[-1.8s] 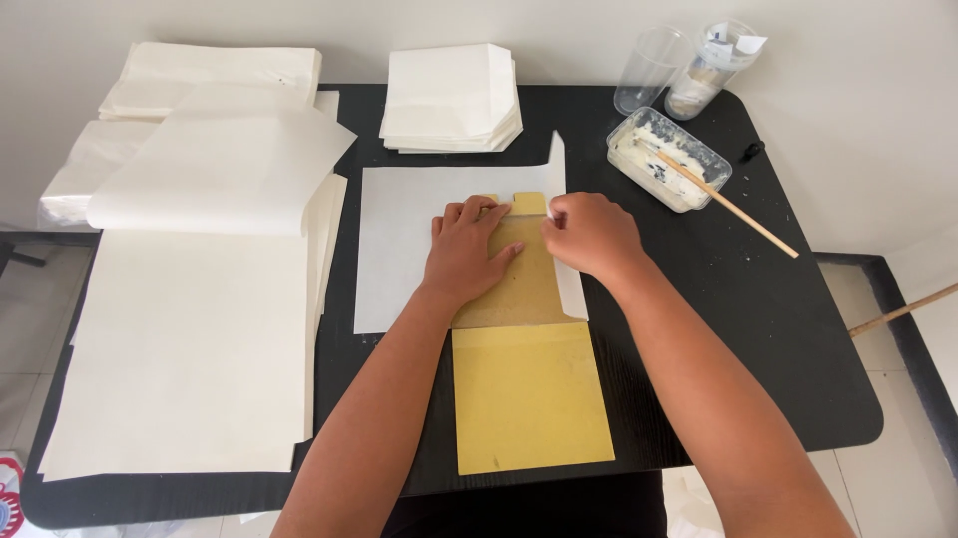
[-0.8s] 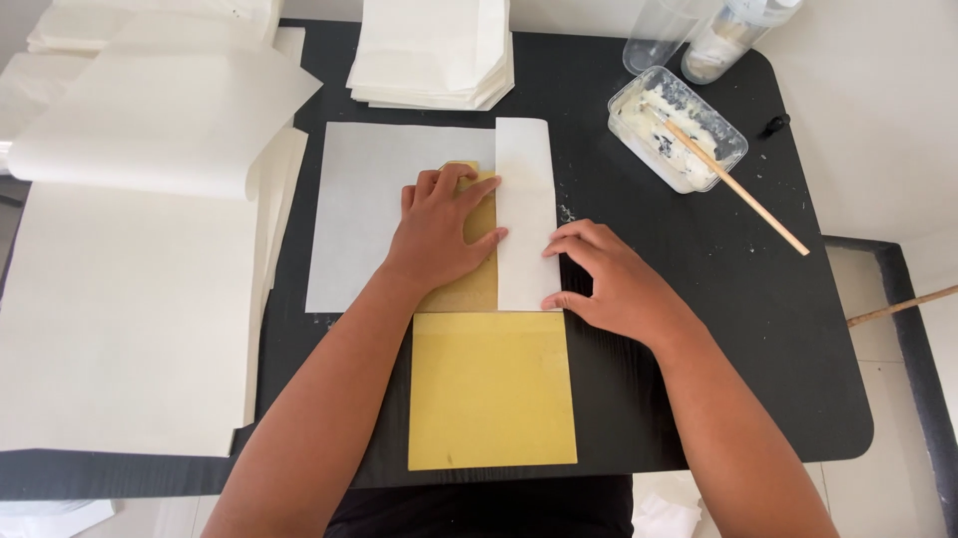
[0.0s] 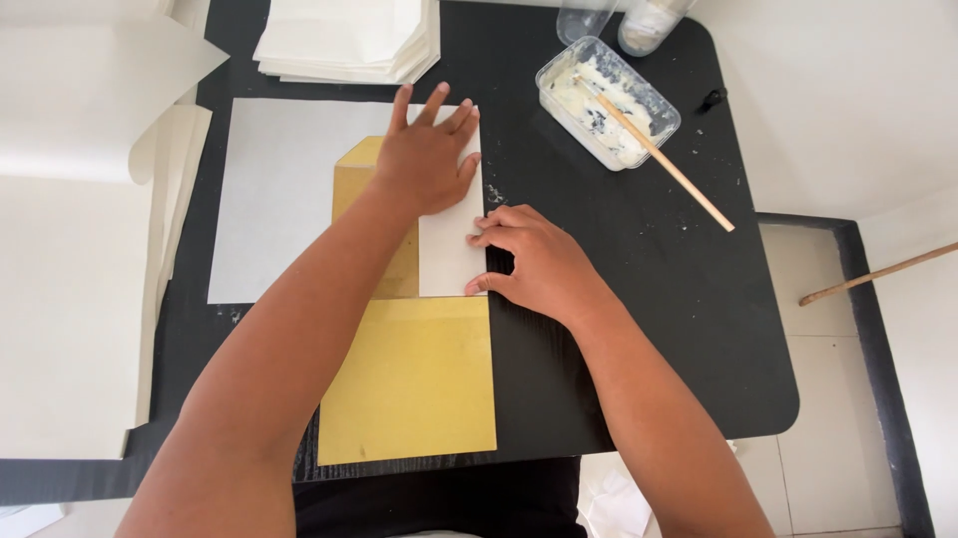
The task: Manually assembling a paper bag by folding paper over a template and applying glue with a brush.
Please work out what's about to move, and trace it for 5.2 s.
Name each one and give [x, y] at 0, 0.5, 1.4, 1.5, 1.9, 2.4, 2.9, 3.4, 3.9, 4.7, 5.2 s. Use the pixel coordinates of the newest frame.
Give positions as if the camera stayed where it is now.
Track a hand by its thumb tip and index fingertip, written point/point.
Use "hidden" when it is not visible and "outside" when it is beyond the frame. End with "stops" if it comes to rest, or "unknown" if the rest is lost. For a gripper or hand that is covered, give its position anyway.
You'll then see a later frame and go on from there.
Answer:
white paper sheet: [355, 199] [351, 196] [361, 213] [361, 212] [363, 210] [372, 211] [376, 211] [377, 209] [378, 213] [388, 215] [398, 214]
left hand: [478, 154]/[474, 112] [448, 262]/[461, 210] [436, 297]/[447, 246] [435, 297]/[446, 246] [437, 298]/[443, 242] [399, 324]/[439, 275] [438, 246]/[457, 200] [319, 254]/[318, 211] [316, 241]/[275, 181] [241, 289]/[284, 180] [307, 300]/[290, 241]
right hand: [465, 291]/[470, 246] [468, 288]/[477, 250] [462, 212]/[471, 164] [464, 205]/[474, 158] [442, 193]/[464, 119] [420, 207]/[433, 153] [422, 203]/[436, 150] [418, 206]/[435, 153] stops

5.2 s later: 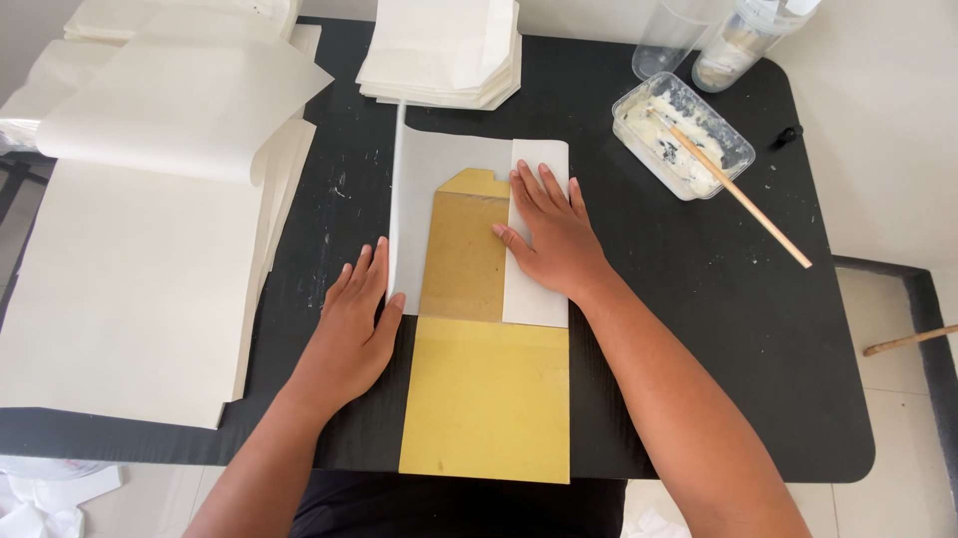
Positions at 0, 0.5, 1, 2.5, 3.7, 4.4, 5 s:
white paper sheet: [482, 227] [494, 229] [497, 227] [501, 224] stops
yellow cardboard template: [493, 321] [493, 321] [493, 321] [495, 323] [507, 320] stops
left hand: [400, 299]/[387, 245] [444, 295]/[453, 255] [485, 307]/[502, 267] [488, 219]/[485, 151] [505, 198]/[482, 140] [512, 204]/[486, 148] [512, 198]/[492, 147]
right hand: [495, 225]/[512, 178] [495, 225]/[511, 178] [521, 220]/[508, 175] [503, 217]/[539, 166] [507, 213]/[534, 154] [498, 219]/[519, 160] [505, 217]/[521, 165]

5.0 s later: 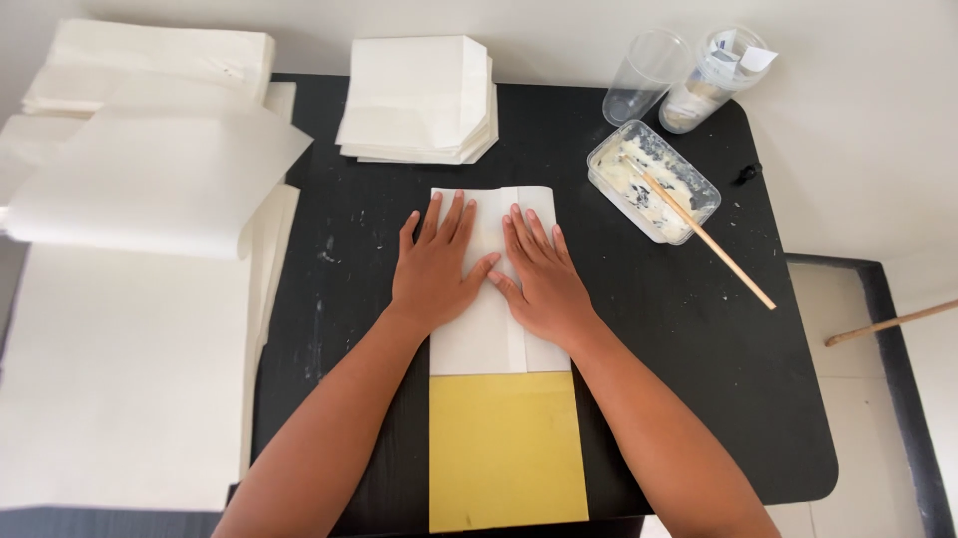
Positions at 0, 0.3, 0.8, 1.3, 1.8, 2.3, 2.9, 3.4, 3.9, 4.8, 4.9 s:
white paper sheet: [495, 278] [498, 279] [498, 281] [504, 263] [534, 259] [533, 258] [532, 258] [534, 257] [534, 256] [495, 258] [495, 259]
yellow cardboard template: [500, 374] [503, 373] [501, 378] [509, 359] [537, 353] stops
left hand: [497, 256]/[473, 204] [496, 257]/[473, 209] [501, 263]/[476, 206] [473, 329]/[459, 271] [518, 321]/[509, 263] [490, 220]/[447, 178] [495, 259]/[480, 213] [491, 336]/[489, 282] [543, 309]/[500, 244] [398, 312]/[408, 264] [440, 314]/[447, 284]
right hand: [492, 274]/[503, 221] [489, 273]/[502, 223] [519, 331]/[540, 282] [523, 310]/[541, 264] [535, 303]/[542, 261] [537, 304]/[544, 261] [538, 302]/[544, 261] [540, 304]/[547, 262] [542, 300]/[559, 250] [546, 299]/[551, 253] [545, 299]/[549, 254]

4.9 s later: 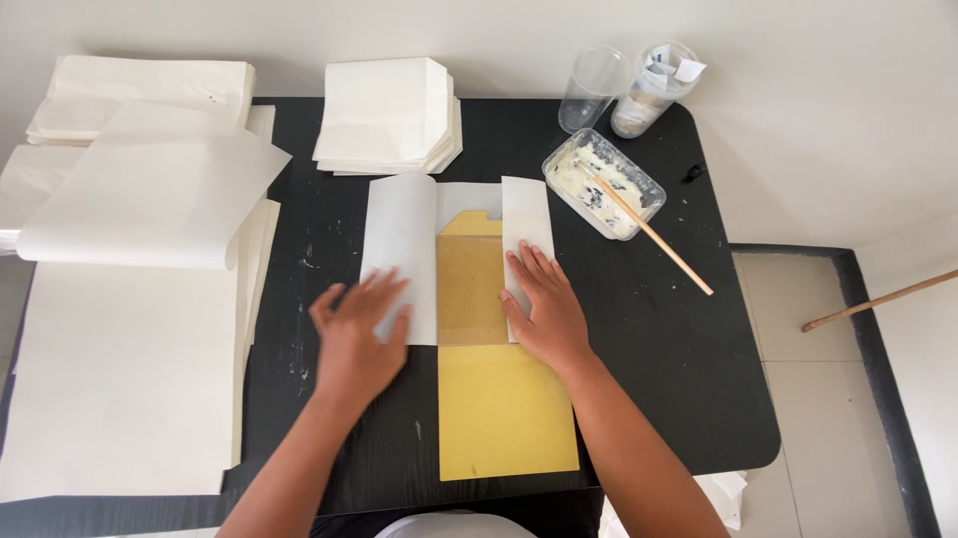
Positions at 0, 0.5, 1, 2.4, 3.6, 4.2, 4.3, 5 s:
long wooden glue brush: [645, 227] [645, 227] [634, 239] [674, 243] [705, 225] [712, 222] [710, 226] [712, 216]
clear plastic glue tub: [603, 184] [603, 184] [603, 184] [590, 203] stops
left hand: [407, 309]/[411, 283] [507, 290]/[514, 258] [507, 291]/[515, 259] [513, 296]/[513, 259] stops
right hand: [504, 295]/[508, 254] [546, 276]/[534, 250] [578, 252]/[586, 229] [645, 218]/[641, 214] [635, 202]/[637, 201] [646, 205]/[653, 200] [639, 210]/[651, 202] [647, 213]/[666, 202]

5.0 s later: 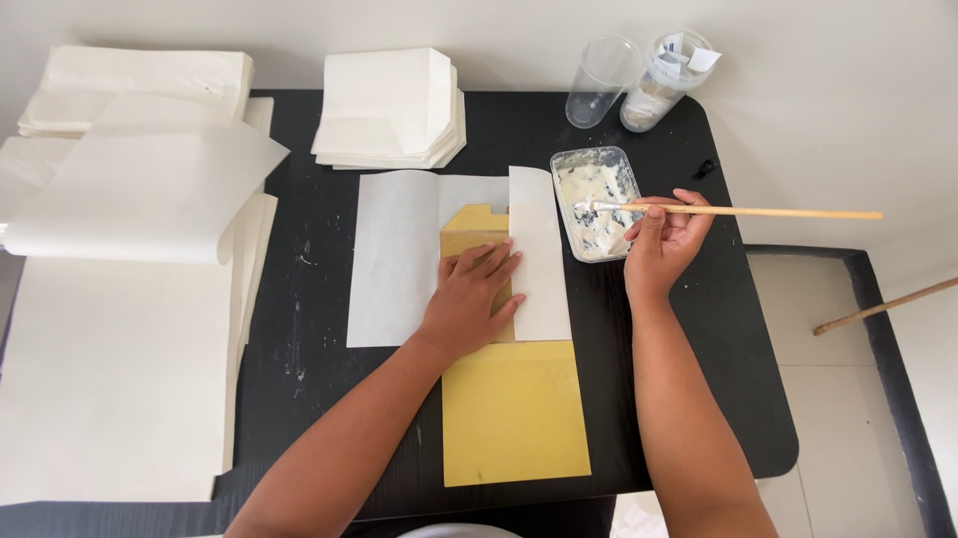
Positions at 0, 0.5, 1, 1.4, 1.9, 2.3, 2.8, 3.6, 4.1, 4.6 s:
white paper sheet: [458, 257] [458, 257] [458, 257] [458, 257] [458, 257] [458, 257] [459, 265] [437, 270] stops
long wooden glue brush: [728, 211] [726, 212] [723, 217] [712, 218] [635, 252] [588, 261] [580, 255] [450, 219] [445, 244] [452, 243]
left hand: [521, 299]/[520, 258] [521, 300]/[520, 259] [518, 302]/[517, 262] [523, 299]/[518, 254] [522, 301]/[518, 260] [511, 294]/[514, 258] [373, 278]/[377, 244] [351, 260]/[359, 248] [364, 264]/[359, 246] [364, 266]/[359, 246]
right hand: [660, 207]/[680, 196] [661, 207]/[680, 195] [660, 209]/[678, 200] [655, 214]/[666, 206] [580, 240]/[589, 234] [551, 246]/[533, 230] [530, 248]/[519, 237] [395, 256]/[410, 245] [376, 295]/[385, 272] [382, 292]/[389, 269]

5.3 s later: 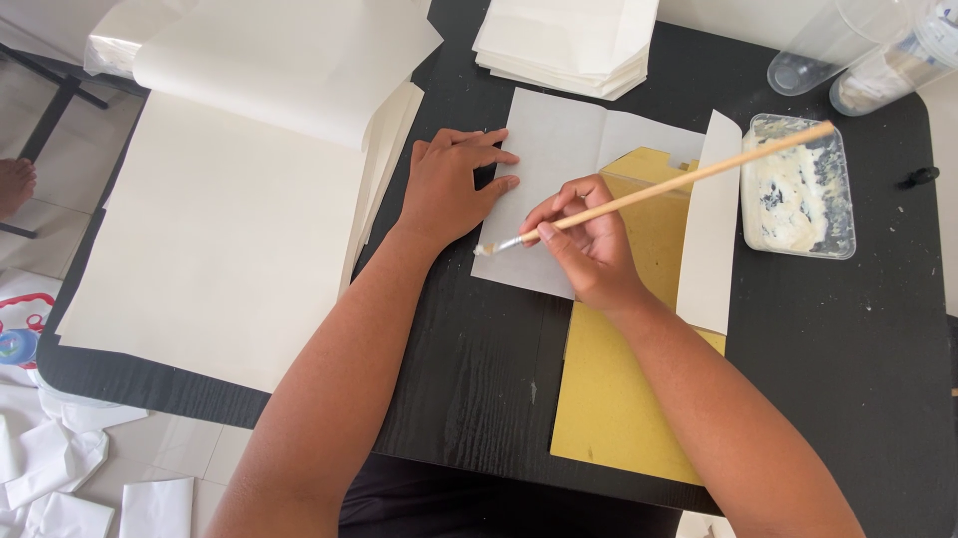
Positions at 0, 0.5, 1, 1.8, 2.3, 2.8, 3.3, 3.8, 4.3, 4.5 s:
long wooden glue brush: [654, 190] [630, 192] [643, 184] [646, 181] [648, 178] [643, 210] [656, 192] [650, 207] [657, 197] [646, 190]
right hand: [542, 228]/[557, 208] [527, 240]/[538, 219] [535, 224]/[546, 204] [536, 229]/[549, 208] [545, 224]/[553, 203] [527, 247]/[531, 223] [543, 219]/[554, 197] [536, 237]/[543, 217] [548, 214]/[557, 194] [538, 227]/[546, 204]

